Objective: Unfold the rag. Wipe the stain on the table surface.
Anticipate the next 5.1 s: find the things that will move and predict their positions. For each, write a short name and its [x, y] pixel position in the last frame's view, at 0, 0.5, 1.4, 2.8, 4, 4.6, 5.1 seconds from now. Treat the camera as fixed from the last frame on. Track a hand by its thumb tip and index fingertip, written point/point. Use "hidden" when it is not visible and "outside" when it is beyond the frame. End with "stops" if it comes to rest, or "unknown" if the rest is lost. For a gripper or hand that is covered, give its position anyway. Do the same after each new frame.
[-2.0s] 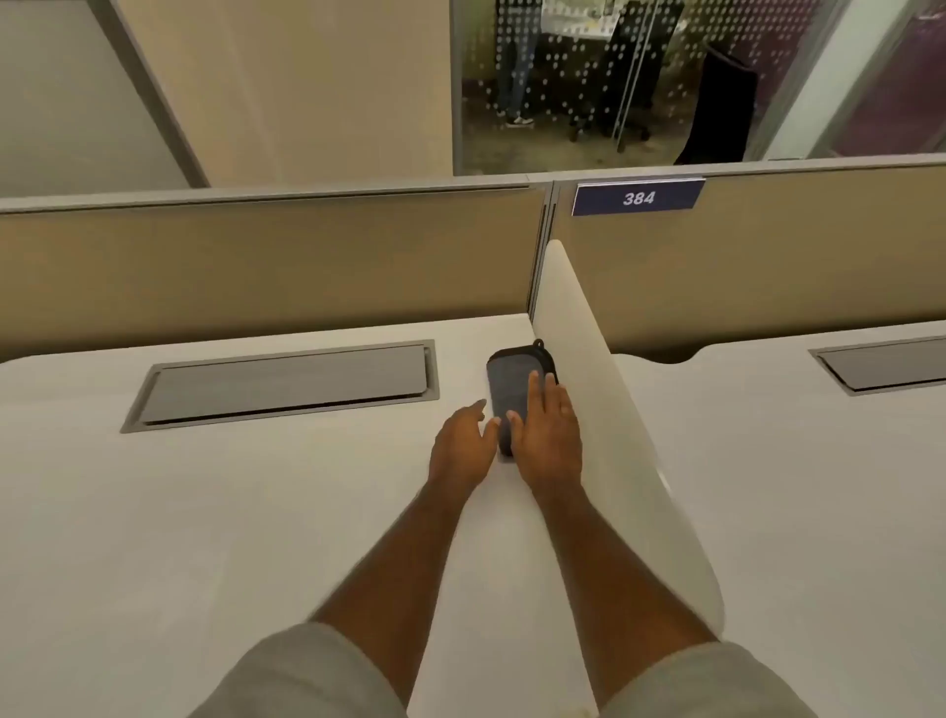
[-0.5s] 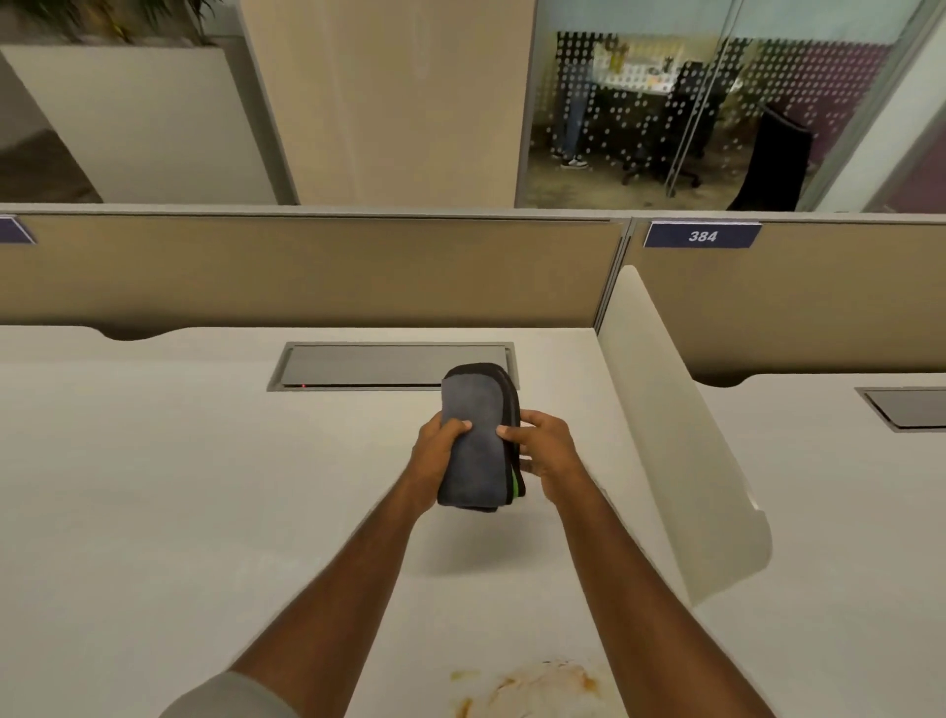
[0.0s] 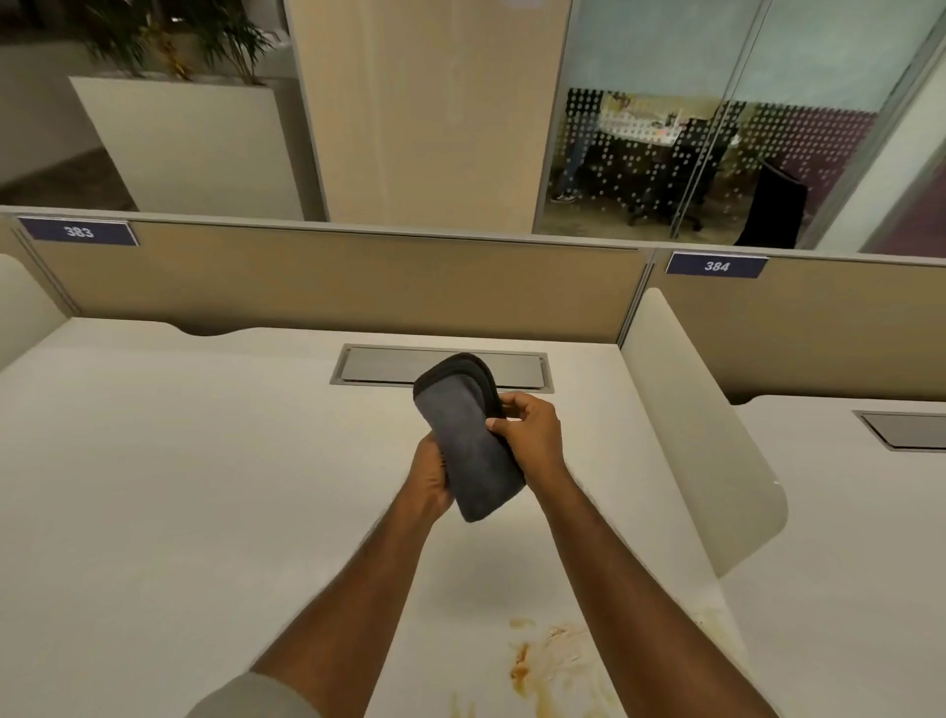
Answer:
dark gray rag with black trim and green underside: [469, 435] [455, 430] [470, 449] [537, 598] [644, 678] [636, 679] [636, 677]
right hand: [489, 418]/[489, 401] [473, 422]/[476, 408] [516, 462]/[515, 447] [590, 589]/[590, 564] [606, 657]/[600, 602] [568, 669]/[570, 605] [563, 692]/[569, 613]

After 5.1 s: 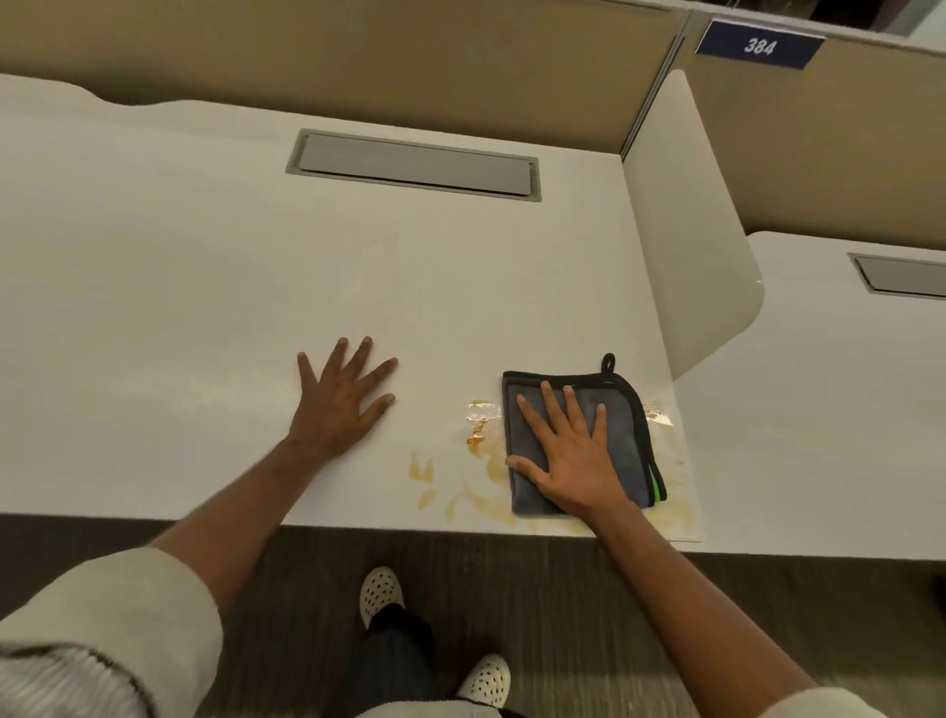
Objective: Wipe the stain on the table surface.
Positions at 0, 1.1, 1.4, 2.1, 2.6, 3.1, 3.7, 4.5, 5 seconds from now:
dark gray rag with black trim and green underside: [581, 443] [501, 393] [502, 465] [513, 449] [479, 438] [490, 365] [493, 365] [467, 396] [453, 408]
left hand: [388, 399]/[390, 366] [368, 385]/[379, 353] [372, 386]/[374, 352] [364, 383]/[364, 349] [369, 384]/[365, 349] [369, 383]/[366, 346] [370, 382]/[365, 346] [369, 377]/[365, 346] [372, 374]/[360, 341]
right hand: [513, 452]/[528, 394] [437, 395]/[450, 351] [445, 507]/[434, 448] [467, 493]/[445, 444] [412, 472]/[406, 418] [419, 375]/[432, 332] [433, 375]/[430, 335] [406, 411]/[398, 370] [389, 420]/[386, 375]

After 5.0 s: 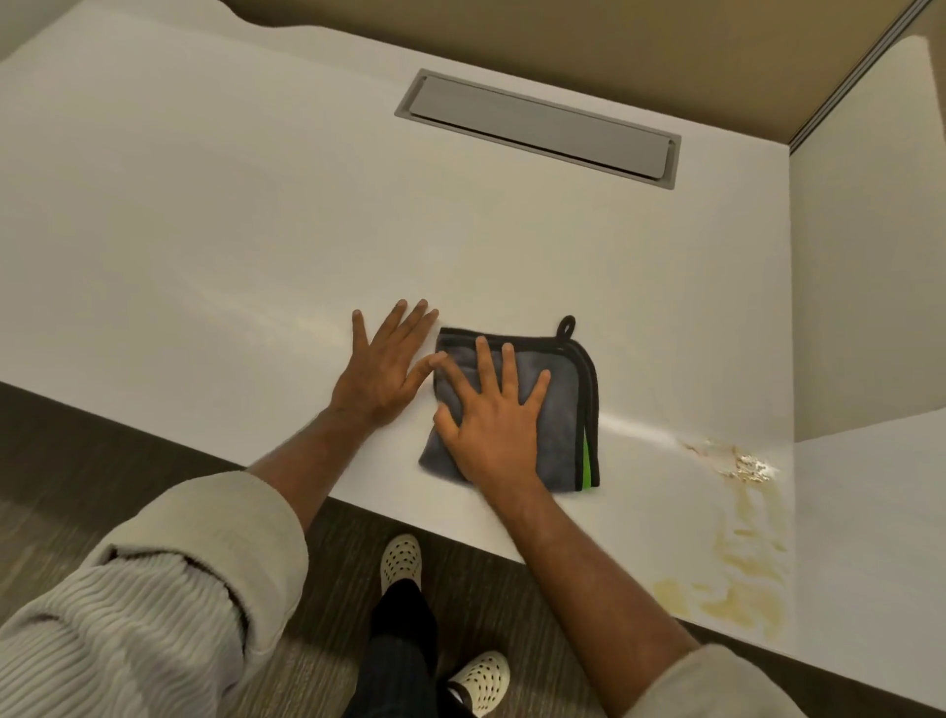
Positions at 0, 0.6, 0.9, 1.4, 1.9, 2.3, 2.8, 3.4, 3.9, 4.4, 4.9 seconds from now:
dark gray rag with black trim and green underside: [514, 410] [542, 481] [512, 404] [565, 495] [604, 397] [648, 490] [697, 441] [683, 398] [708, 509] [732, 442] [704, 461]
left hand: [434, 352]/[430, 312] [439, 358]/[433, 316] [440, 359]/[434, 315] [442, 364]/[432, 318] [442, 364]/[435, 318] [479, 385]/[465, 326] [589, 406]/[570, 338] [587, 404]/[575, 346] [588, 405]/[574, 345] [585, 401]/[574, 345] [580, 398]/[572, 347]
right hand: [442, 406]/[450, 356] [463, 483]/[472, 420] [441, 400]/[447, 351] [489, 491]/[499, 429] [536, 384]/[543, 338] [569, 470]/[582, 414] [623, 413]/[651, 364] [621, 377]/[638, 330] [628, 489]/[649, 432] [666, 421]/[688, 374] [635, 439]/[653, 391]

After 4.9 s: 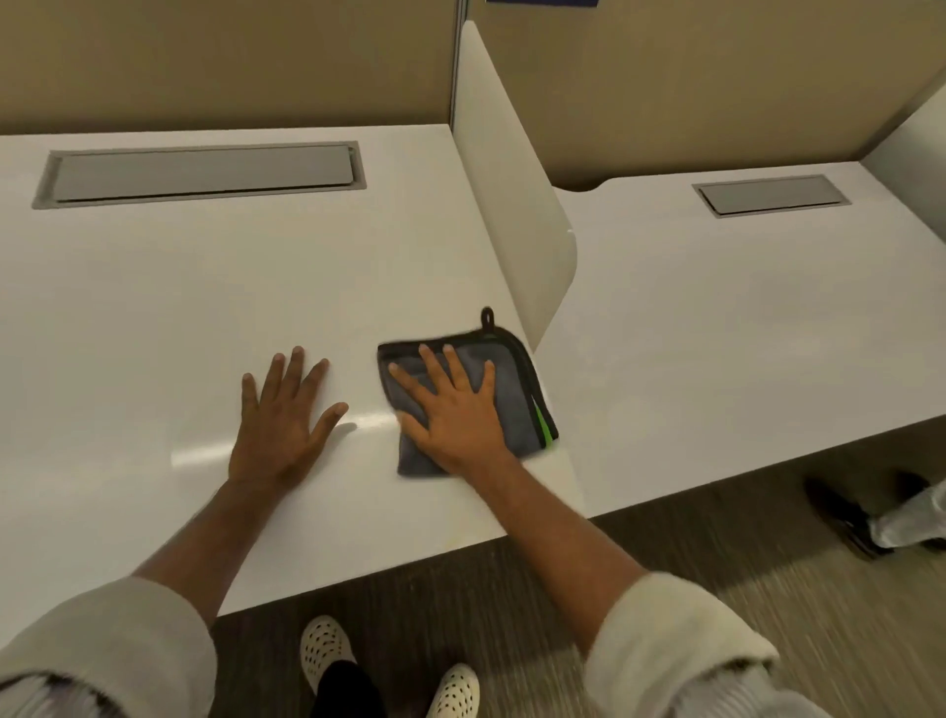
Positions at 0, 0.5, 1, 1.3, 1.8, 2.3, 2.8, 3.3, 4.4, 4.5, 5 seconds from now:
dark gray rag with black trim and green underside: [466, 401] [522, 452] [504, 420] [518, 454] [446, 353] [482, 386] [391, 387] [483, 400] [449, 445] [456, 475] [474, 422]
left hand: [336, 403]/[320, 362] [335, 405]/[321, 367] [336, 402]/[321, 365] [335, 403]/[320, 364] [336, 403]/[320, 363] [337, 401]/[318, 360] [332, 399]/[300, 348] [333, 404]/[306, 356] stops
right hand: [405, 413]/[401, 365] [466, 465]/[462, 413] [446, 433]/[443, 382] [465, 476]/[478, 405] [384, 359]/[386, 315] [423, 396]/[421, 349] [324, 405]/[317, 359] [425, 414]/[417, 367] [379, 461]/[375, 404] [397, 500]/[382, 442] [409, 432]/[410, 380]

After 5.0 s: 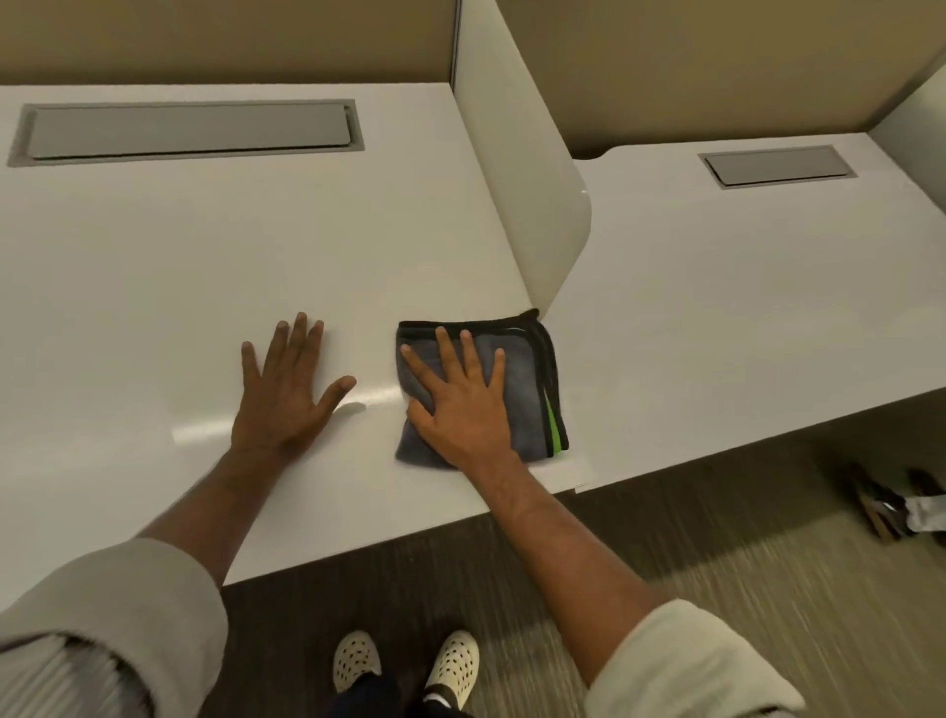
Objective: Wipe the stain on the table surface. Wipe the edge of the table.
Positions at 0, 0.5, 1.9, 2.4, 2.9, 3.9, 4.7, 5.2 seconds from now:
dark gray rag with black trim and green underside: [480, 391] [503, 451] hidden hidden [635, 398] [542, 375] [558, 418] [537, 369]
right hand: [414, 401]/[414, 348] [435, 470]/[446, 406] unknown

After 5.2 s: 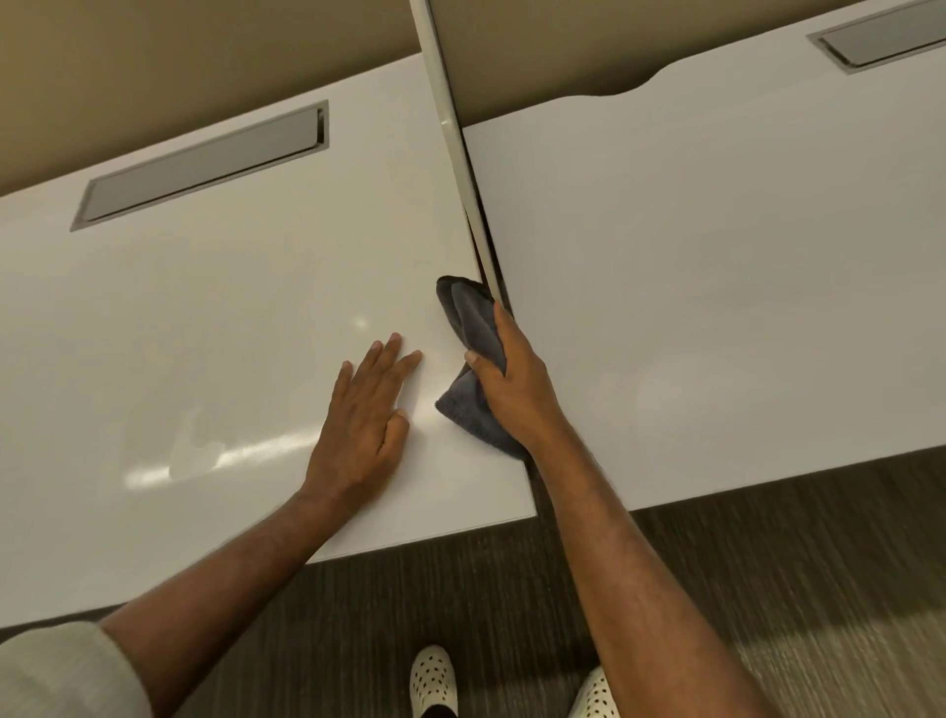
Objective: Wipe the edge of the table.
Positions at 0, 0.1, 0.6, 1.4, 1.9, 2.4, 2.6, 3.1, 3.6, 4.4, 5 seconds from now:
dark gray rag with black trim and green underside: [479, 364] [485, 381] [487, 367] [529, 476] [543, 488] [505, 571] [476, 592] [288, 620] [325, 546] [295, 543] [245, 559]
left hand: [395, 411]/[411, 351] [398, 409]/[412, 351] [400, 411]/[411, 351] [405, 415]/[414, 355] [414, 476]/[454, 415] [400, 479]/[446, 468] [395, 479]/[442, 473] [390, 476]/[441, 475] [381, 471]/[442, 475] [376, 473]/[438, 484] [383, 464]/[436, 479]
right hand: [472, 351]/[497, 302] [476, 365]/[499, 314] [471, 354]/[487, 302] [525, 465]/[514, 454] [561, 481]/[542, 473] [528, 599]/[509, 579] [502, 634]/[482, 603] [278, 642]/[319, 587] [315, 538]/[384, 569] [281, 533]/[344, 564] [233, 548]/[297, 577]

